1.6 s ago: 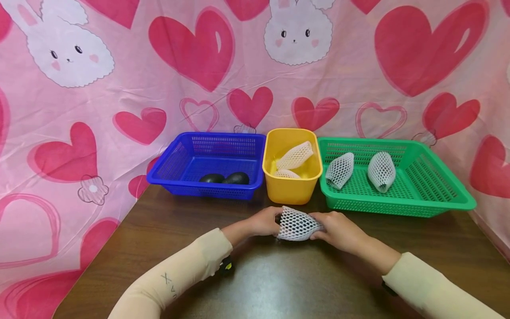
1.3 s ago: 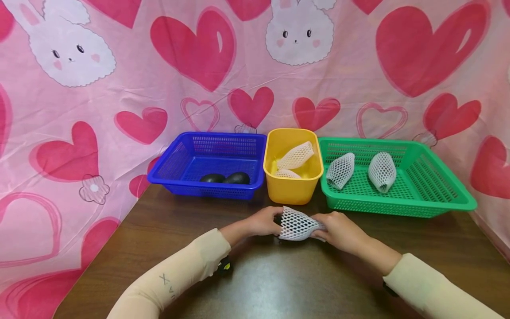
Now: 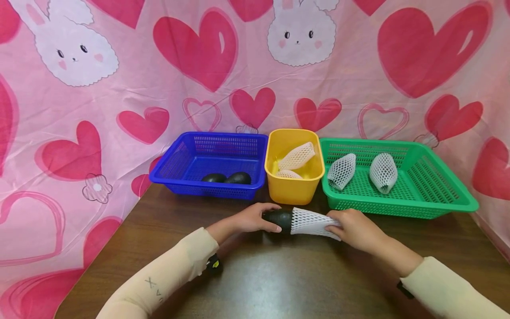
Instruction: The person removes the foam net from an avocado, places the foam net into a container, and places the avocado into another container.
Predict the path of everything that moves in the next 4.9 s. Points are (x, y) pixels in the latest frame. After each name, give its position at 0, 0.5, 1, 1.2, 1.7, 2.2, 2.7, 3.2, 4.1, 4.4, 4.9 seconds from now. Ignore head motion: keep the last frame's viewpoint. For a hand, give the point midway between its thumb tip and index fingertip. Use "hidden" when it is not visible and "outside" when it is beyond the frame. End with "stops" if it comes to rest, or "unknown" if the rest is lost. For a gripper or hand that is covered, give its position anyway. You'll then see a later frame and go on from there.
dark avocado: (280, 221) (276, 219) (275, 219) (274, 218) (271, 219) (270, 220) (270, 221) (269, 220) (256, 214) (251, 214) (243, 214)
white foam net: (315, 223) (321, 220) (325, 196) (324, 180) (307, 150) (295, 162) (292, 169) (294, 169) stops
left hand: (281, 220) (278, 219) (275, 218) (275, 218) (271, 219) (270, 220) (270, 220) (269, 220) (256, 214) (251, 214) (243, 215)
right hand: (328, 229) (334, 227) (338, 206) (337, 190) (319, 157) (307, 160) (302, 172) (308, 157) (302, 148) (278, 166) (257, 193)

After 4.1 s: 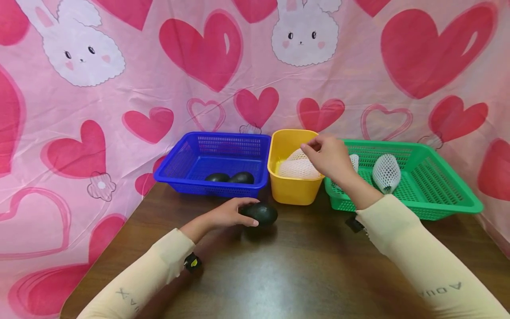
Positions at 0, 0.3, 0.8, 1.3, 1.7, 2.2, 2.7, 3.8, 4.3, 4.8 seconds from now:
dark avocado: (259, 214) (254, 213) (246, 213) (241, 213) (232, 202) (226, 161) (205, 157) (197, 172) stops
left hand: (259, 214) (254, 213) (246, 214) (240, 214) (231, 202) (225, 163) (203, 157) (194, 175) unknown
right hand: (305, 148) (281, 166) (260, 192) stops

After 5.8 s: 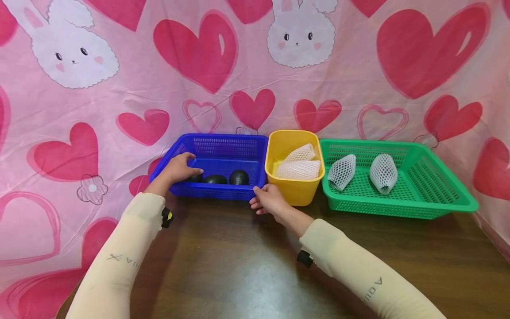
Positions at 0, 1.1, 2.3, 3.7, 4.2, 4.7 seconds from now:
left hand: (197, 164) (241, 164) (321, 204) (333, 198) stops
right hand: (254, 192) (305, 179) (360, 155) unknown

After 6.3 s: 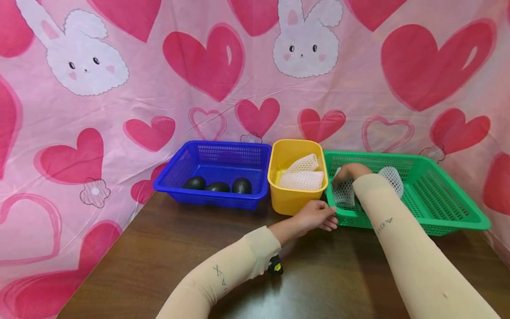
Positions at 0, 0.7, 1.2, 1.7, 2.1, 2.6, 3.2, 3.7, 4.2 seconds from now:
white foam net: (343, 188) (348, 173) (355, 158) (357, 156) (361, 163) (354, 178) (332, 203) (314, 220) (299, 230)
dark avocado: hidden hidden (354, 158) (357, 154) (360, 160) (351, 174) (328, 198) (312, 217) (299, 230)
left hand: (338, 214) (337, 214) (338, 214) (334, 213) (325, 213) (307, 211) (284, 212) (276, 218) (273, 219)
right hand: (341, 183) (345, 169) (352, 151) (356, 148) (359, 154) (349, 167) (322, 194) (307, 212) (298, 229)

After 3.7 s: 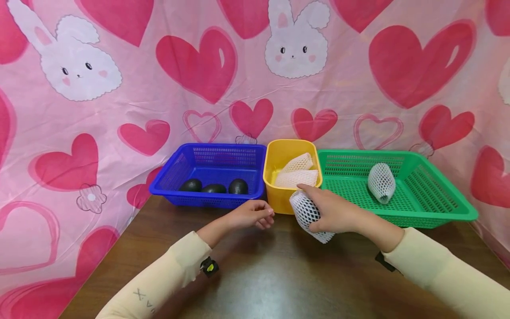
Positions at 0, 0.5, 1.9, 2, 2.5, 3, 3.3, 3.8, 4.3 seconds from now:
white foam net: (310, 216) (296, 227) (297, 233) stops
dark avocado: (308, 214) (296, 227) (298, 233) stops
left hand: (273, 216) (270, 218) (273, 225) (276, 227) (282, 228) (286, 232) (286, 237) stops
right hand: (302, 209) (295, 226) (304, 235) (304, 235) (304, 236) (302, 236) (301, 237) (301, 238) (301, 242)

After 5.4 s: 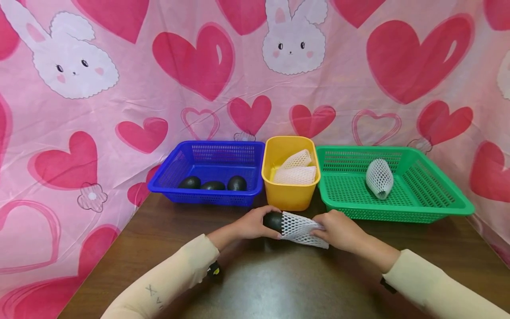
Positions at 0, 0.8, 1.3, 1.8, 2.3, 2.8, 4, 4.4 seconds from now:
white foam net: (304, 230) (313, 218) (305, 179) (295, 154) (289, 157) (281, 166) (274, 175) (274, 175)
dark avocado: (280, 222) (270, 220) (267, 221) (266, 222) (268, 223) (267, 224) (260, 223) (257, 222)
left hand: (282, 226) (271, 224) (268, 224) (267, 224) (268, 226) (267, 227) (262, 226) (257, 227)
right hand: (312, 235) (324, 222) (318, 186) (306, 160) (292, 160) (284, 166) (276, 170) (267, 167)

